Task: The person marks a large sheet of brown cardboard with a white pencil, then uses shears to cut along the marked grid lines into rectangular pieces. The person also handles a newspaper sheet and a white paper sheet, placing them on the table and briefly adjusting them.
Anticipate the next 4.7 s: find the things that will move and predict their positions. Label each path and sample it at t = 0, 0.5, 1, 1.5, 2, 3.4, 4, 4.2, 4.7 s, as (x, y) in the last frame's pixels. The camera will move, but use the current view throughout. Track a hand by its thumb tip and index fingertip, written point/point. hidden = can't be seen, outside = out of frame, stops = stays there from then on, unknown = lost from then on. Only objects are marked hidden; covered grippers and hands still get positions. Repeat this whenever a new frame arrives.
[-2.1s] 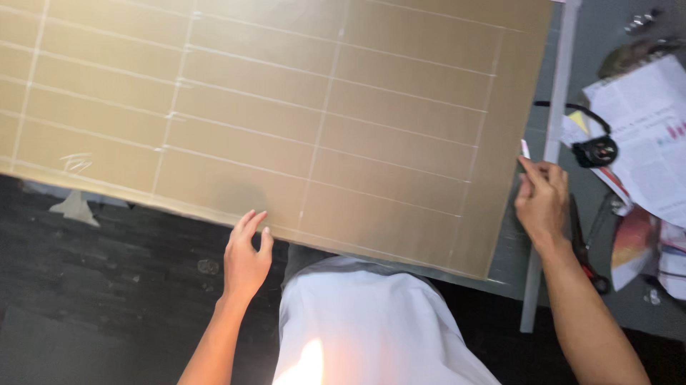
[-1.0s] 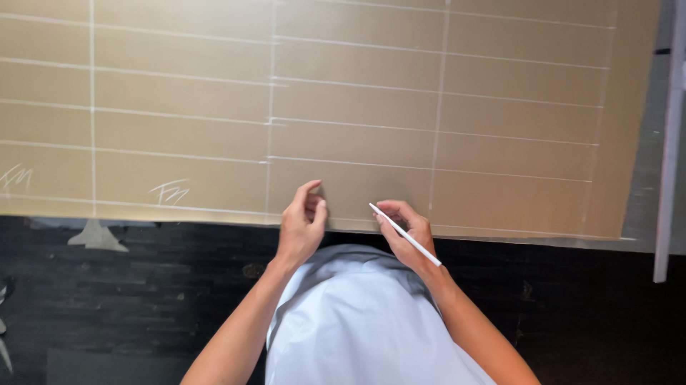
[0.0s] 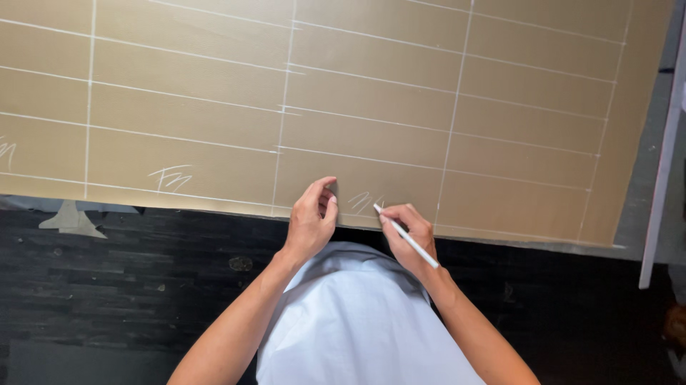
white pencil: (406, 236) (536, 252) (524, 255) (544, 252) (549, 248) (659, 227) (677, 184) stops
left hand: (333, 199)/(333, 178) (339, 192)/(339, 174) (341, 190)/(344, 171) (341, 190)/(343, 171) (341, 195)/(343, 175) (424, 189)/(430, 173) (680, 226)/(682, 171) (670, 203)/(673, 150) (662, 193)/(669, 141)
right hand: (388, 212)/(390, 209) (516, 226)/(519, 216) (505, 230)/(509, 222) (518, 229)/(518, 225) (531, 224)/(533, 218) (636, 240)/(640, 257) outside (666, 239)/(682, 230) outside

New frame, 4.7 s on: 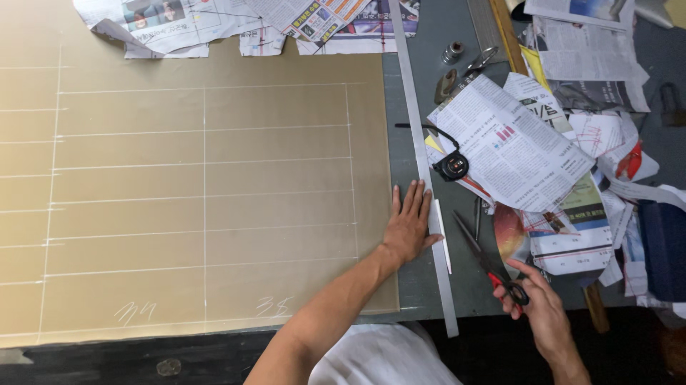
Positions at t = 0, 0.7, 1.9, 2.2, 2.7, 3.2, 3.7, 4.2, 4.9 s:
shears with red and black handles: (488, 264) (433, 345) (383, 350) (384, 353) (381, 340) (375, 323) (371, 309) (369, 300) (364, 279)
left hand: (442, 238)/(426, 191) (349, 308)/(340, 257) (355, 319)/(347, 257) (355, 320)/(347, 258) (354, 322)/(348, 259) (352, 325)/(346, 260) stops
right hand: (525, 283)/(506, 265) outside/(418, 366) outside/(380, 382) outside outside/(378, 373) (362, 370)/(371, 356) (360, 357)/(369, 346) (356, 342)/(365, 334) (350, 314)/(359, 312)

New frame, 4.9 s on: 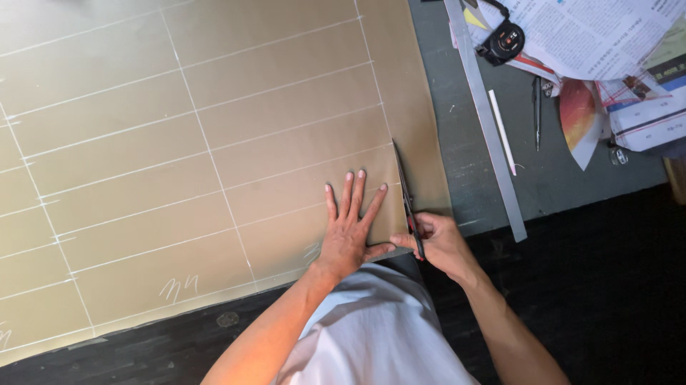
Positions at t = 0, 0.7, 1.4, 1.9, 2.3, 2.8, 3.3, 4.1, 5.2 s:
shears with red and black handles: (407, 200) (402, 179) (388, 161) (377, 132) (369, 106) (359, 65) (352, 40) (344, 5) (390, 172)
left hand: (392, 250)/(382, 183) (393, 247)/(380, 181) (386, 246)/(395, 206) (383, 244)/(400, 203) (383, 242)/(400, 201) (382, 242)/(399, 199) (381, 241)/(399, 198) (385, 244)/(401, 202) (367, 249)/(375, 243)
right hand: (392, 236)/(399, 231) (389, 218)/(400, 213) (376, 203)/(384, 199) (365, 175)/(372, 172) (356, 147)/(365, 144) (345, 105)/(355, 106) (338, 79)/(349, 82) (330, 45)/(342, 53) (415, 208)/(408, 200)

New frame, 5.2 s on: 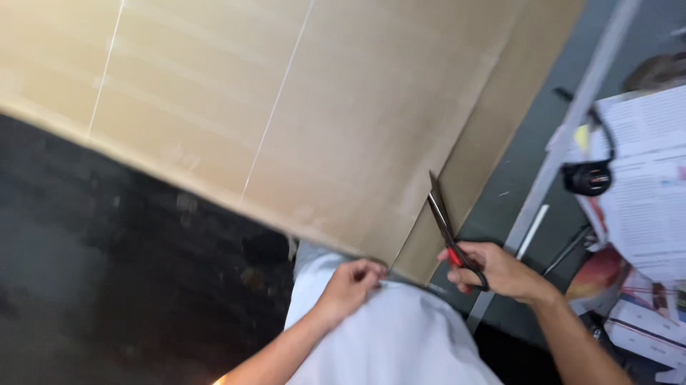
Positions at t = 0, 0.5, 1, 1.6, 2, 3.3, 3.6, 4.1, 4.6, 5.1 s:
shears with red and black handles: (447, 233) (429, 280) (429, 282) (428, 280) (414, 275) (366, 259) (363, 257) (345, 247) (339, 243) (398, 244)
thin brown offcut strip: hidden hidden hidden hidden hidden hidden hidden hidden (397, 277) (421, 264)
left hand: (379, 277)/(387, 276) (378, 264)/(386, 269) (381, 264)/(386, 267) (381, 262)/(386, 264) (385, 266)/(388, 267) (391, 288)/(391, 277) (392, 289)/(391, 277) (398, 287)/(394, 281) (388, 286)/(393, 282) (332, 230)/(343, 233)
right hand: (448, 277)/(442, 265) (455, 326)/(448, 301) (450, 328)/(445, 302) (447, 325)/(450, 304) (432, 320)/(434, 296) (383, 304)/(388, 283) (378, 301)/(384, 281) (360, 289)/(371, 269) (355, 282)/(369, 261) (414, 284)/(420, 262)

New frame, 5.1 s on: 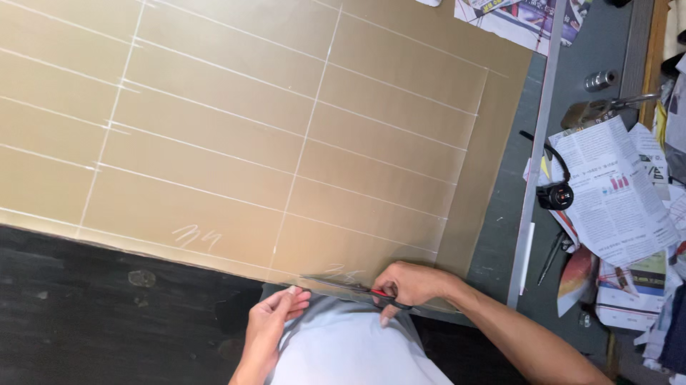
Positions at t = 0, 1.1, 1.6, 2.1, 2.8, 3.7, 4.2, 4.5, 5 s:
shears with red and black handles: (359, 290) (357, 287) (355, 291) (344, 291) (322, 289) (290, 288) (273, 287) (263, 289) (244, 284)
thin brown offcut strip: (381, 304) (370, 298) (371, 303) (375, 308) (365, 306) (357, 309) (355, 308) (348, 310) (347, 306)
left hand: (292, 290)/(302, 291) (301, 285)/(310, 290) (306, 289)/(310, 293) (307, 293)/(311, 293) (306, 295)/(310, 290) (311, 305)/(312, 298) (321, 308)/(318, 297) (324, 311)/(324, 301) (335, 308)/(333, 305)
right hand: (382, 324)/(381, 302) (381, 327)/(381, 304) (381, 327)/(381, 305) (367, 331)/(367, 308) (348, 331)/(350, 306) (315, 328)/(321, 306) (296, 328)/(309, 305) (286, 330)/(300, 306) (267, 325)/(284, 298)

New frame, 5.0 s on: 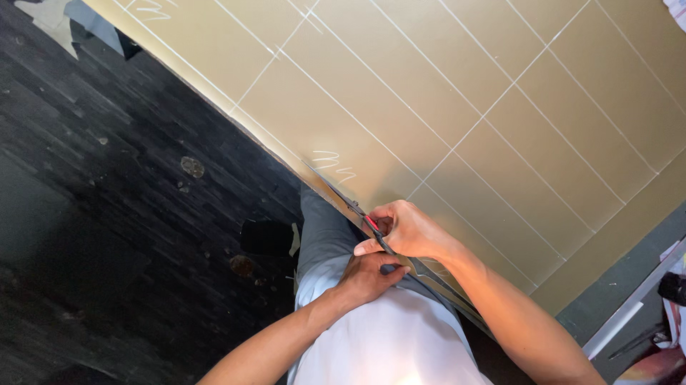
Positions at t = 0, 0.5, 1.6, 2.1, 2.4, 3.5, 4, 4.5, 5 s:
shears with red and black handles: (354, 206) (360, 207) (356, 237) (343, 228) (331, 219) (294, 192) (266, 178) (262, 163) (306, 164)
thin brown offcut strip: (416, 278) (409, 268) (401, 286) (396, 278) (393, 273) (367, 264) (371, 270) (366, 271) hidden
left hand: (405, 274)/(401, 270) (386, 267)/(389, 258) (330, 229)/(333, 230) (333, 232)/(338, 225) (336, 234)/(340, 227) (348, 246)/(349, 238) (359, 256)/(353, 257) (354, 252)/(353, 252) (254, 143)/(264, 150)
right hand: (360, 254)/(379, 239) (369, 253)/(377, 234) (364, 289)/(377, 267) (351, 276)/(366, 256) (338, 264)/(350, 247) (297, 236)/(315, 219) (269, 224)/(290, 209) (260, 206)/(290, 194) (309, 209)/(322, 193)

